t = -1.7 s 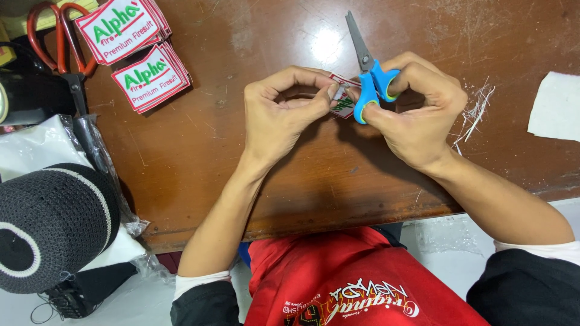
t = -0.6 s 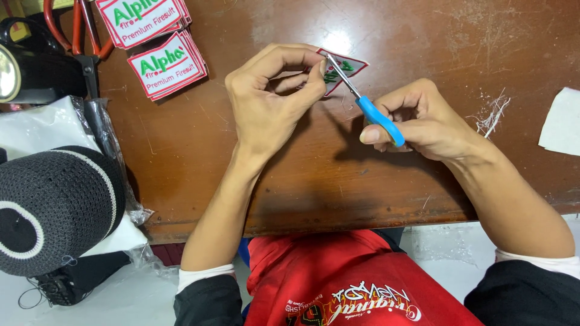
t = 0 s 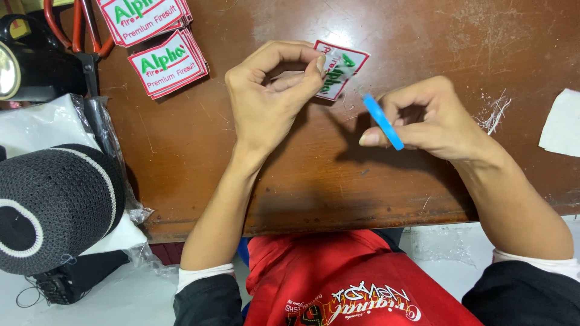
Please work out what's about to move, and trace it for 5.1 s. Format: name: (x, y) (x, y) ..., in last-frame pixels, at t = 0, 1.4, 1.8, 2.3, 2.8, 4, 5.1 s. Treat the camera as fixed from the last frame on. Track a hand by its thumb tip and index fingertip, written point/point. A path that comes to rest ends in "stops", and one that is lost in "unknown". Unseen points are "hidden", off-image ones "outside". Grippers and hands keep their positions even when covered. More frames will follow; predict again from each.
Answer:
small blue-handled scissors: (370, 101) (430, 44) (418, 44) (394, 62) (393, 61) (395, 59) (398, 57)
white Alpha embroidered patch with red border: (336, 71) (364, 63) (369, 72) (353, 92) (358, 96) (363, 93) (364, 95)
left hand: (322, 64)/(319, 59) (346, 69)/(335, 36) (353, 80)/(339, 34) (364, 85)/(365, 62) (358, 80)/(361, 70) (354, 76)/(353, 77) (357, 77)/(354, 78)
right hand: (364, 143)/(397, 143) (391, 75)/(416, 90) (386, 75)/(428, 91) (375, 90)/(407, 102) (389, 93)/(406, 100) (388, 92)/(411, 100) (388, 90)/(415, 101)

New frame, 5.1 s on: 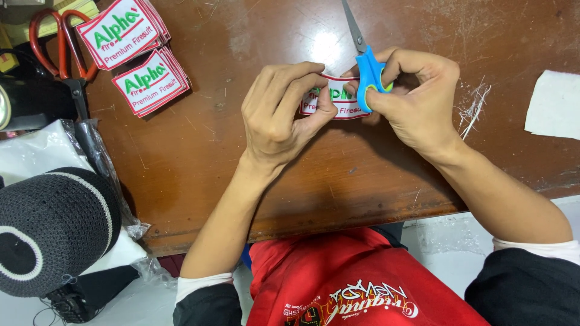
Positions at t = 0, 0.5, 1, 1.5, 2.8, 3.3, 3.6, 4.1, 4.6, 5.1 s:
small blue-handled scissors: (365, 57) (371, 52) (372, 51) (388, 49) (332, 98) (379, 58) (397, 30) (423, 15) (403, 23) (338, 93)
white Alpha embroidered patch with red border: (335, 97) (335, 96) (335, 91) (331, 78) (324, 54) (324, 50) (345, 67) (365, 41) (330, 52) (316, 50)
left hand: (325, 81)/(321, 82) (322, 85)/(316, 80) (319, 85)/(317, 84) (308, 76)/(301, 74) (284, 59)/(287, 67) (286, 60)/(288, 65) (311, 75)/(311, 74) (321, 101)/(317, 88) (308, 71)/(297, 47) (294, 63)/(285, 36)
right hand: (360, 90)/(386, 99) (360, 84)/(388, 98) (355, 80)/(389, 97) (350, 85)/(383, 88) (336, 130)/(345, 141) (348, 93)/(371, 99) (362, 60)/(404, 76) (387, 35)/(424, 61) (365, 56)/(399, 72) (340, 128)/(346, 135)

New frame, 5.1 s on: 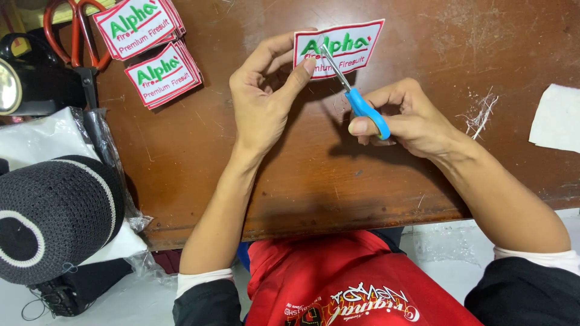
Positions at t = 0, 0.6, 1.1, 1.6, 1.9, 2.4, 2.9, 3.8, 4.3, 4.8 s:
small blue-handled scissors: (353, 94) (353, 90) (365, 74) (348, 97) (349, 95) (342, 95) (335, 95) (348, 84) (342, 86) (342, 82)
left hand: (313, 63)/(306, 36) (314, 64)/(306, 41) (316, 62)/(294, 24) (314, 61)/(300, 29) (315, 62)/(303, 33) (314, 61)/(299, 29) (311, 63)/(298, 28) (308, 59)/(290, 29) (310, 58)/(279, 22) (313, 60)/(286, 27)
right hand: (353, 129)/(358, 136) (359, 120)/(364, 138) (361, 114)/(364, 119) (351, 129)/(356, 138) (352, 125)/(363, 142) (343, 127)/(343, 133) (331, 131)/(349, 132) (332, 119)/(368, 115) (341, 113)/(368, 109) (340, 104)/(372, 103)

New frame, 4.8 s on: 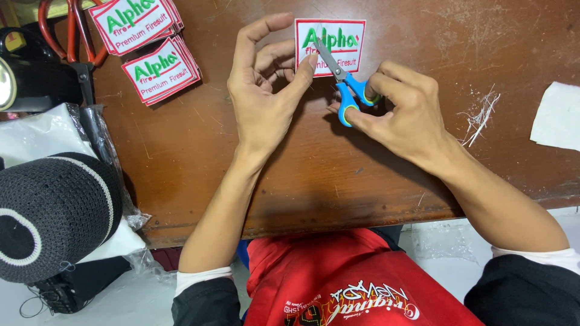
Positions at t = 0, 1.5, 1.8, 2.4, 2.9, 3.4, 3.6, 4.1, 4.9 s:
small blue-handled scissors: (343, 80) (349, 93) (341, 94) (359, 84) (386, 50) (379, 54) (379, 54) (381, 53) (387, 46)
white Alpha embroidered patch with red border: (329, 47) (338, 45) (340, 47) (334, 45) (365, 92) (373, 100) (372, 100) (371, 103) (366, 95)
left hand: (314, 57)/(287, 23) (316, 57)/(305, 35) (314, 59)/(306, 34) (312, 55)/(303, 37) (348, 90)/(353, 73) (356, 91)/(350, 84) (353, 87)/(350, 84) (345, 86)/(344, 85) (333, 90)/(336, 68)
right hand: (340, 102)/(373, 101) (350, 127)/(354, 132) (332, 131)/(362, 132) (342, 113)/(378, 112) (369, 86)/(406, 82) (375, 89)/(404, 87) (381, 87)/(409, 86) (372, 87)/(406, 85) (368, 79)/(412, 85)

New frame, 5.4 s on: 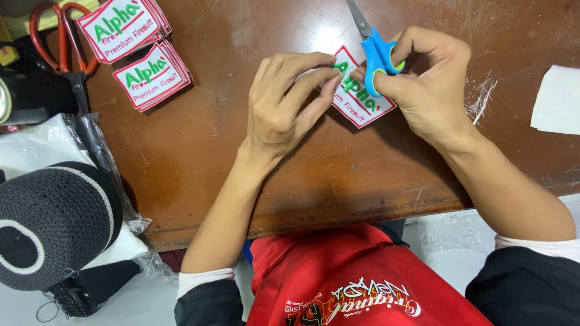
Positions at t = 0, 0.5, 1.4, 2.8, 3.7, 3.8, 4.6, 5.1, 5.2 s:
small blue-handled scissors: (371, 42) (378, 35) (336, 91) (420, 11) (407, 19) (397, 23) (376, 42) stops
white Alpha embroidered patch with red border: (356, 88) (358, 76) (333, 41) (363, 40) (348, 53) (341, 60) (340, 85) (345, 83) (345, 83)
left hand: (337, 75)/(332, 74) (326, 76)/(327, 69) (288, 50)/(291, 52) (313, 64)/(316, 60) (318, 67)/(288, 26) (319, 67)/(293, 26) (329, 81)/(317, 47) (323, 75)/(317, 48) (324, 74)/(318, 48)
right hand: (369, 78)/(399, 77) (375, 68)/(407, 74) (334, 125)/(355, 132) (380, 40)/(425, 53) (369, 50)/(418, 63) (363, 56)/(413, 67) (356, 74)/(397, 81) stops

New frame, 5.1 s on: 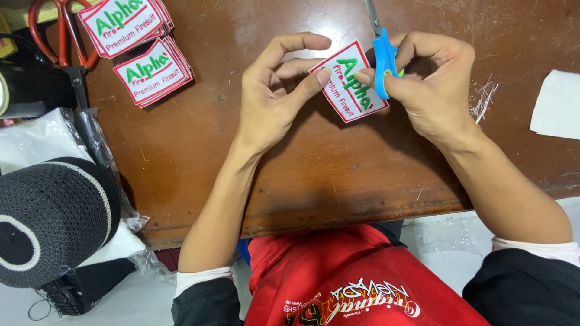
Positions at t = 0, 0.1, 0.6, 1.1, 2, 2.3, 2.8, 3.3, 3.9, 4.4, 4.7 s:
small blue-handled scissors: (381, 42) (379, 43) (378, 44) (376, 46) (381, 38) (377, 43) (375, 42) (381, 32) (382, 34) (386, 31) (388, 30)
white Alpha embroidered patch with red border: (350, 82) (350, 83) (350, 83) (348, 85) (357, 84) (361, 89) (366, 95) (367, 88) (363, 86) (364, 79) (364, 76)
left hand: (329, 74)/(323, 47) (330, 74)/(324, 47) (329, 70)/(324, 49) (329, 70)/(330, 51) (331, 70)/(331, 60) (331, 78)/(329, 66) (336, 82)/(330, 76) (330, 75)/(325, 78) (342, 82)/(332, 53) (327, 67)/(327, 66) (325, 68)/(325, 67)
right hand: (357, 75)/(401, 84) (358, 74)/(400, 85) (358, 74)/(406, 82) (358, 76)/(402, 85) (359, 71)/(401, 82) (359, 75)/(397, 85) (360, 83)/(399, 84) (362, 70)/(397, 78) (364, 70)/(404, 79) (365, 64)/(403, 75) (366, 62)/(404, 75)

